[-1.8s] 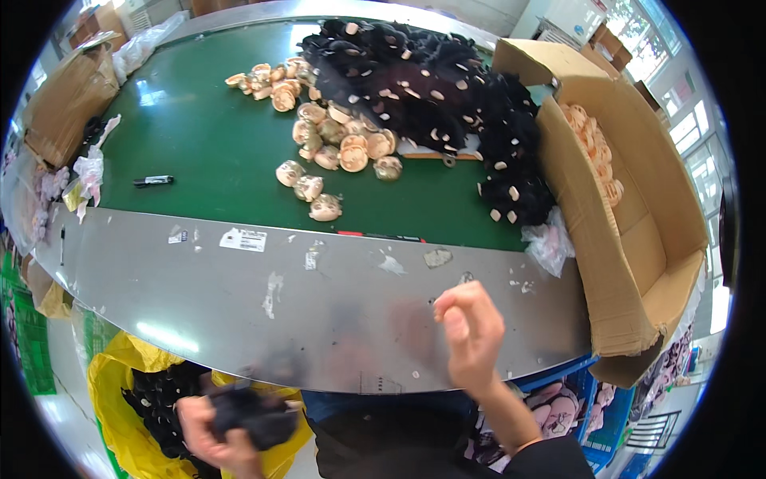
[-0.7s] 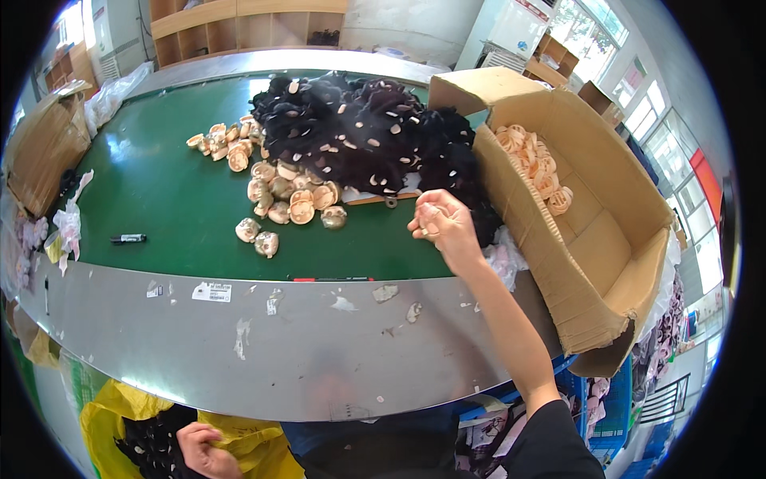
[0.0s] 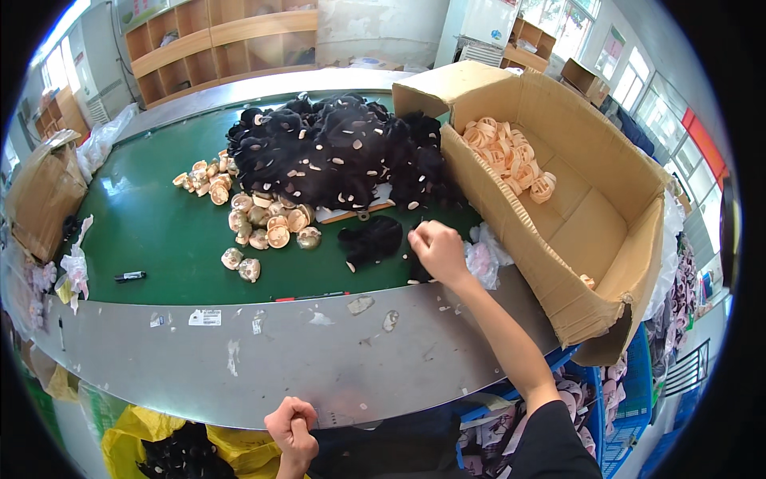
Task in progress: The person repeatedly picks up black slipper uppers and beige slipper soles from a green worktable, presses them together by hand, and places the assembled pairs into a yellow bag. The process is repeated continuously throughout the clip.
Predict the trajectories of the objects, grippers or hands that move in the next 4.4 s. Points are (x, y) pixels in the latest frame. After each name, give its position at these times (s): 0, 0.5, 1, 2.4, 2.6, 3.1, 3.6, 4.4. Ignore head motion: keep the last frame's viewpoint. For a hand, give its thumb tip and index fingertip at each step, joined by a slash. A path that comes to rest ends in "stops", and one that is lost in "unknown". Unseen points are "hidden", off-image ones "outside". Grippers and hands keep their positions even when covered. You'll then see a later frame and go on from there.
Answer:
black plush toy cover: (420, 260) (355, 251) (335, 383) (326, 413) (321, 418) (338, 423) (336, 428) (327, 433)
gold and beige doll face shell: (384, 243) (383, 250) (373, 394) (369, 412) hidden hidden hidden hidden
left hand: (299, 412)/(308, 417) (325, 414)/(318, 403) (348, 404)/(321, 397) (333, 424)/(309, 410) (308, 430)/(297, 419) (335, 443)/(333, 412) (295, 415)/(318, 398) (340, 444)/(315, 396)
right hand: (408, 235)/(417, 242) (369, 256)/(376, 245) (357, 396)/(350, 397) (342, 412)/(337, 397) (337, 420)/(336, 409) (344, 399)/(341, 397) (344, 401)/(349, 405) (340, 405)/(348, 409)

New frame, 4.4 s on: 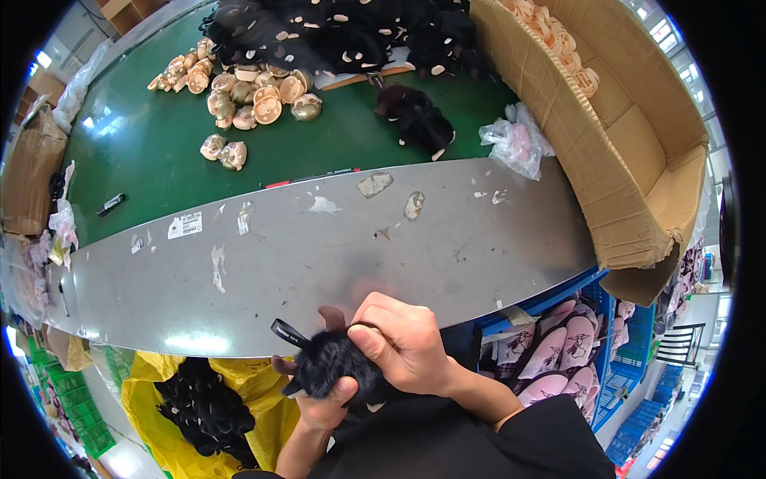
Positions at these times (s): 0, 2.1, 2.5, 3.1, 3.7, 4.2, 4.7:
black plush toy cover: (335, 365) (324, 353) (324, 354) (333, 342) (355, 358) (358, 360) (346, 328)
gold and beige doll face shell: hidden (383, 338) (377, 348) (361, 340) (391, 335) (384, 324) (382, 328)
left hand: (352, 381)/(320, 311) (339, 347)/(330, 319) (343, 352)/(331, 321) (344, 346)/(352, 335) (349, 374)/(349, 319) (376, 389)/(380, 350) (355, 329)/(355, 309)
right hand: (351, 330)/(361, 331) (359, 346)/(353, 335) (348, 354)/(356, 328) (341, 354)/(345, 311) (371, 361)/(372, 324) (359, 346)/(368, 311) (361, 340)/(376, 302)

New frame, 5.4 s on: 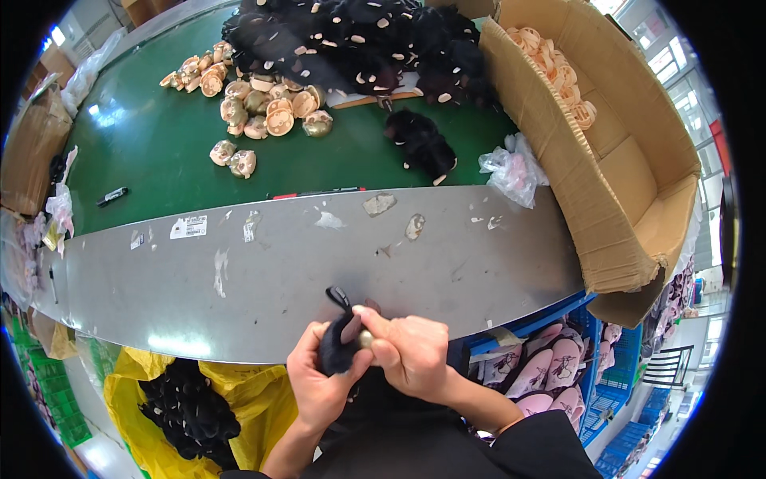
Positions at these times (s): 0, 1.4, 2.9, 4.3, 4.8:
black plush toy cover: (340, 347) (368, 387) (389, 337) (373, 306) (382, 317)
left hand: (369, 355)/(346, 346) (364, 391)/(339, 384) (380, 348)/(380, 325) (362, 318)/(360, 289) (368, 334)/(370, 300)
right hand: (363, 341)/(363, 309) (361, 400)/(380, 380) (402, 358)/(411, 339) (542, 154)/(542, 149) (543, 153)/(547, 152)

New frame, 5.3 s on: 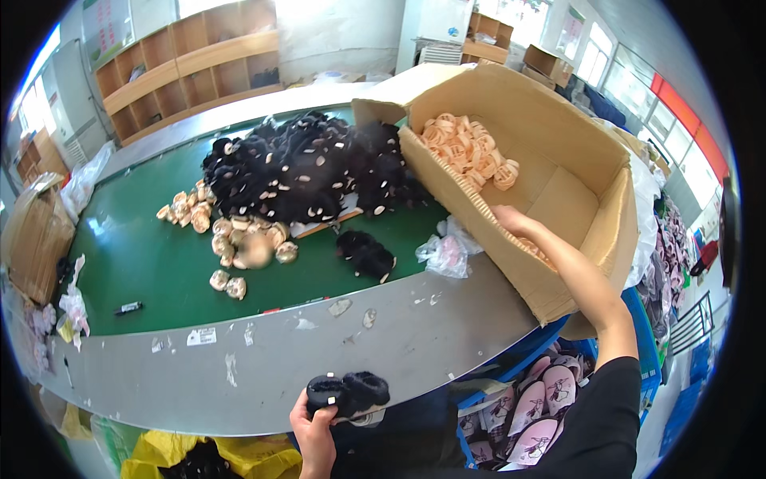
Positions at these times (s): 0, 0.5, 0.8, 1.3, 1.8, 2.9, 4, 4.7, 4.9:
black plush toy cover: (345, 394) (350, 392) (342, 396) (332, 394) (335, 391) (337, 437) (330, 458) (317, 411) (319, 403)
beige slotted plastic disc: hidden hidden hidden hidden (519, 178) (350, 411) (326, 429) (309, 409) (317, 405)
left hand: (333, 406)/(330, 383) (330, 403)/(325, 388) (331, 405)/(324, 387) (333, 401)/(329, 379) (338, 398)/(334, 377) (348, 427)/(339, 417) (321, 427)/(306, 419) (283, 408)/(289, 402) (301, 411)/(298, 414)
right hand: (483, 225)/(482, 213) (490, 217)/(487, 216) (490, 229)/(491, 221) (489, 244)/(488, 234) (512, 197)/(508, 193) (360, 424)/(333, 392) (307, 388)/(326, 416) (298, 417)/(331, 407) (299, 406)/(332, 404)

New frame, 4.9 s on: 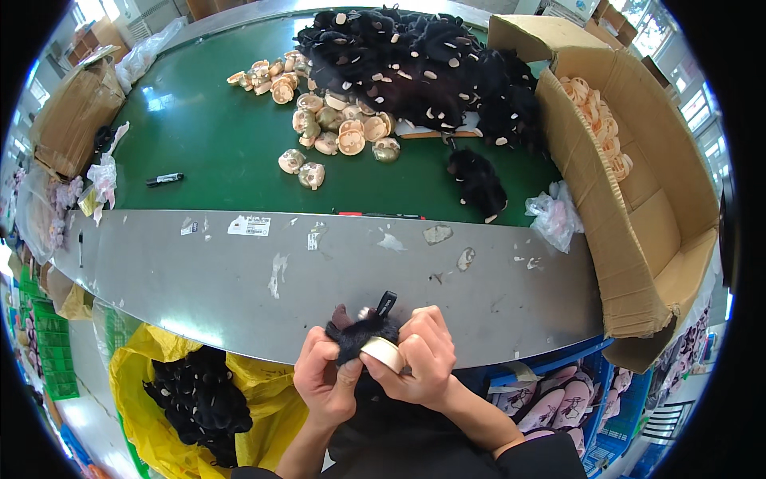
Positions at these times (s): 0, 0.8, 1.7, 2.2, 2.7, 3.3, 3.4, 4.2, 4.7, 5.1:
black plush toy cover: (357, 334) (381, 329) (212, 399) (212, 399) hidden hidden hidden hidden hidden hidden
black plush toy cover: (478, 183) (478, 183) (478, 183) (478, 183) (478, 183) (468, 183) (474, 186) (417, 335) (381, 359) (381, 365)
gold and beige doll face shell: (311, 175) (311, 175) (311, 175) (312, 174) (370, 153) (489, 173) (489, 179) (474, 262) (447, 351) (447, 355)
left hand: (359, 358)/(350, 358) (387, 350)/(376, 352) (372, 450)/(365, 446) (312, 365)/(318, 370) (325, 359)/(328, 362) (321, 361)/(331, 367) (324, 362)/(336, 369) (429, 377)/(416, 340) (383, 367)/(355, 308) (363, 369)/(372, 344)
right hand: (359, 350)/(402, 357) (406, 299)/(411, 293) (272, 368)/(259, 330) (311, 190)/(307, 163) (381, 136)/(359, 138) (475, 176)/(486, 174) (473, 178)/(483, 179) (405, 361)/(414, 348) (418, 355)/(416, 335) (416, 355)/(421, 361)

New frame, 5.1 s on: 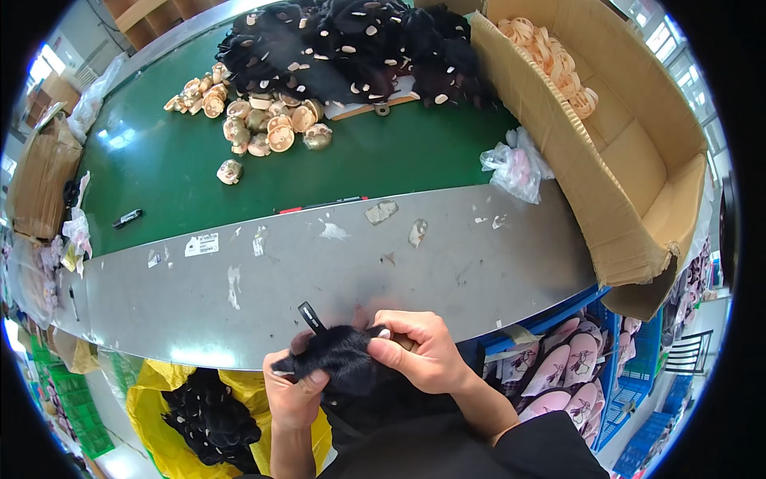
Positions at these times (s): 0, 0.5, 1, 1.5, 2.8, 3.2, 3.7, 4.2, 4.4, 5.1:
black plush toy cover: (341, 360) (350, 363) (336, 365) (339, 371) (332, 373) (333, 377) (333, 371) (335, 371) (330, 371) (335, 377)
gold and beige doll face shell: (403, 342) (404, 340) hidden hidden hidden hidden (424, 342) (411, 358) (406, 343) (387, 360)
left hand: (318, 368)/(325, 340) (335, 370)/(346, 322) (331, 365)/(328, 312) (326, 365)/(328, 319) (342, 387)/(337, 345) (350, 391)/(328, 354) (328, 372)/(313, 320) (325, 361)/(322, 324) (325, 361)/(316, 326) (344, 377)/(336, 344)
right hand: (368, 347)/(380, 352) (367, 339)/(381, 348) (364, 357)/(381, 359) (371, 353)/(389, 355) (365, 364)/(377, 361) (369, 364)/(382, 364) (392, 344)/(399, 327) (423, 310)/(376, 318) (401, 345)/(380, 319) (366, 365)/(367, 343)

